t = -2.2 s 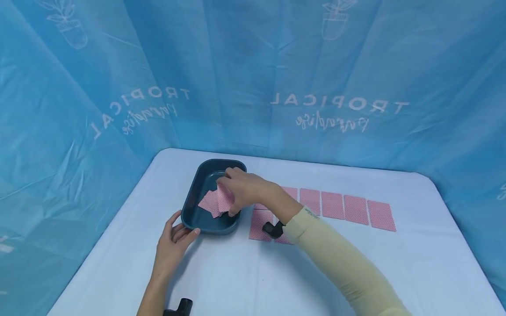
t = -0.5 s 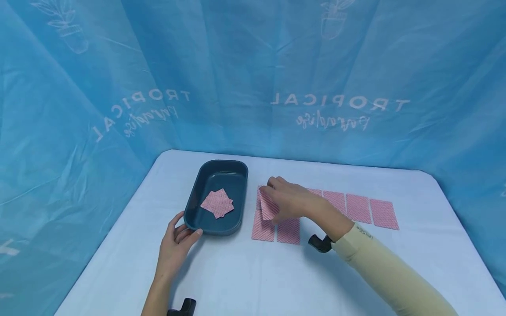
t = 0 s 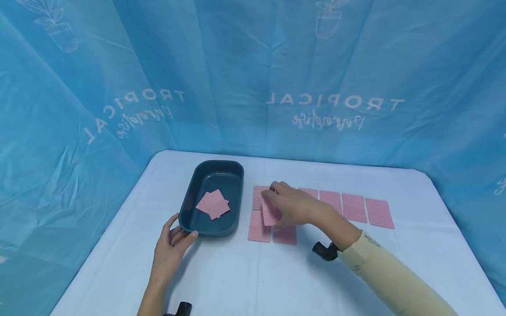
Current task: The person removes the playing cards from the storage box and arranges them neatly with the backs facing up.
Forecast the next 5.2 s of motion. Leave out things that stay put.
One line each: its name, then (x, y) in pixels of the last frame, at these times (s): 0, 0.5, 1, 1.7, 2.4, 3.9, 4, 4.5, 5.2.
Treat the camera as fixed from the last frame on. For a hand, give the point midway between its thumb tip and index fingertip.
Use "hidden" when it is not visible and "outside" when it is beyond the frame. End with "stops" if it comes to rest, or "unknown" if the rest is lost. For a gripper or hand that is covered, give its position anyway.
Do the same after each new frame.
pink-backed playing card: (270, 210) (284, 217) (297, 221) (306, 228) (306, 228) (307, 222) stops
right hand: (269, 213) (283, 218) (296, 225) (303, 233) (303, 230) (219, 200) (217, 200) (211, 203) (210, 206)

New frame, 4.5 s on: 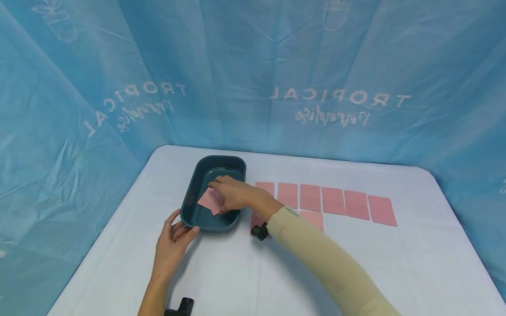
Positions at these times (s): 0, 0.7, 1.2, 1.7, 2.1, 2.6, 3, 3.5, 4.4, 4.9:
pink-backed playing card: (216, 200) (214, 202) (214, 203) (215, 203) (215, 202) (217, 200) (220, 199) (223, 196) (241, 197) (254, 200)
right hand: (213, 199) (212, 202) (216, 206) (217, 206) (217, 206) (220, 202) (223, 200) (226, 196) (243, 199) (256, 202)

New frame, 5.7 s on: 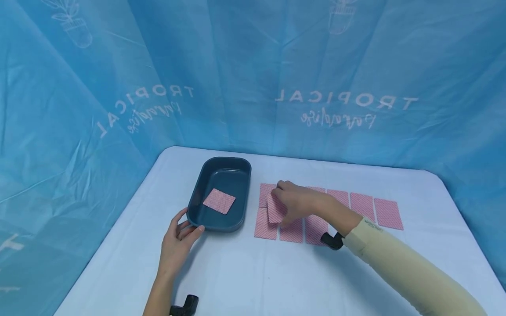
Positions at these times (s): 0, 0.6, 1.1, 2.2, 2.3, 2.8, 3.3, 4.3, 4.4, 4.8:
pink-backed playing card: (275, 209) (289, 214) (299, 216) (325, 222) (327, 224) (338, 229) (342, 232) stops
right hand: (277, 211) (290, 216) (300, 218) (325, 225) (328, 226) (338, 232) (341, 234) (322, 217) (318, 215) (296, 202)

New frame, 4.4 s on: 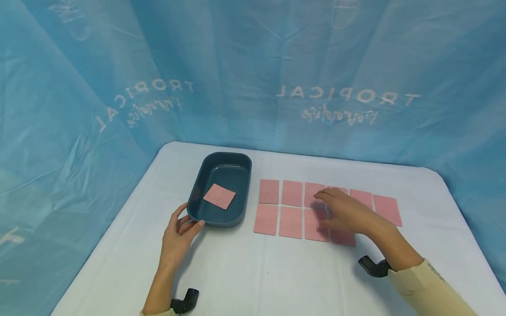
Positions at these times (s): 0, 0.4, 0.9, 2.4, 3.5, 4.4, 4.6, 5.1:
right hand: (318, 211) (297, 199) (268, 188) (220, 191) (217, 200) (219, 201) (220, 201) (224, 199)

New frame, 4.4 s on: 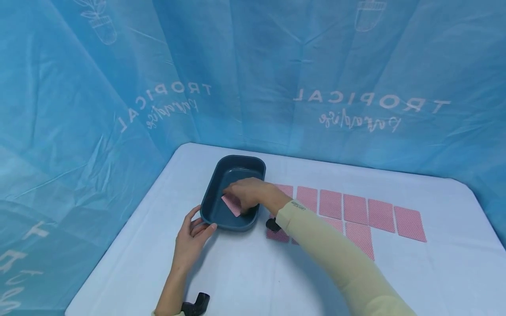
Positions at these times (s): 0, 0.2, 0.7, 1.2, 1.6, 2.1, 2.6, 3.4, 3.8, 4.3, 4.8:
pink-backed playing card: (232, 204) (233, 204) (235, 202) (236, 199) (234, 195) (238, 191) (254, 190) (272, 196) (284, 202) (297, 207) (311, 213)
right hand: (232, 204) (233, 204) (237, 203) (233, 200) (233, 195) (236, 194) (250, 190) (271, 197) (283, 203) (296, 209) (309, 214)

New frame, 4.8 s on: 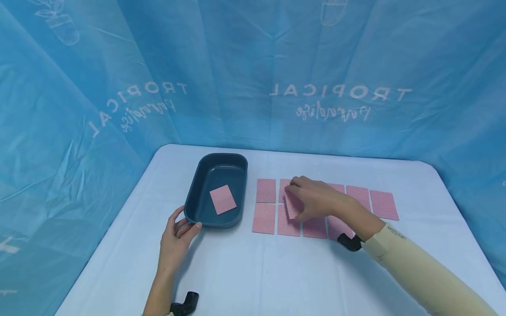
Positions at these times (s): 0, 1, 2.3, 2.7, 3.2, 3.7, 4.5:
pink-backed playing card: (293, 205) (313, 207) (351, 224) (361, 225) stops
right hand: (291, 205) (310, 208) (346, 224) (355, 228) (357, 229) (348, 220) (299, 196)

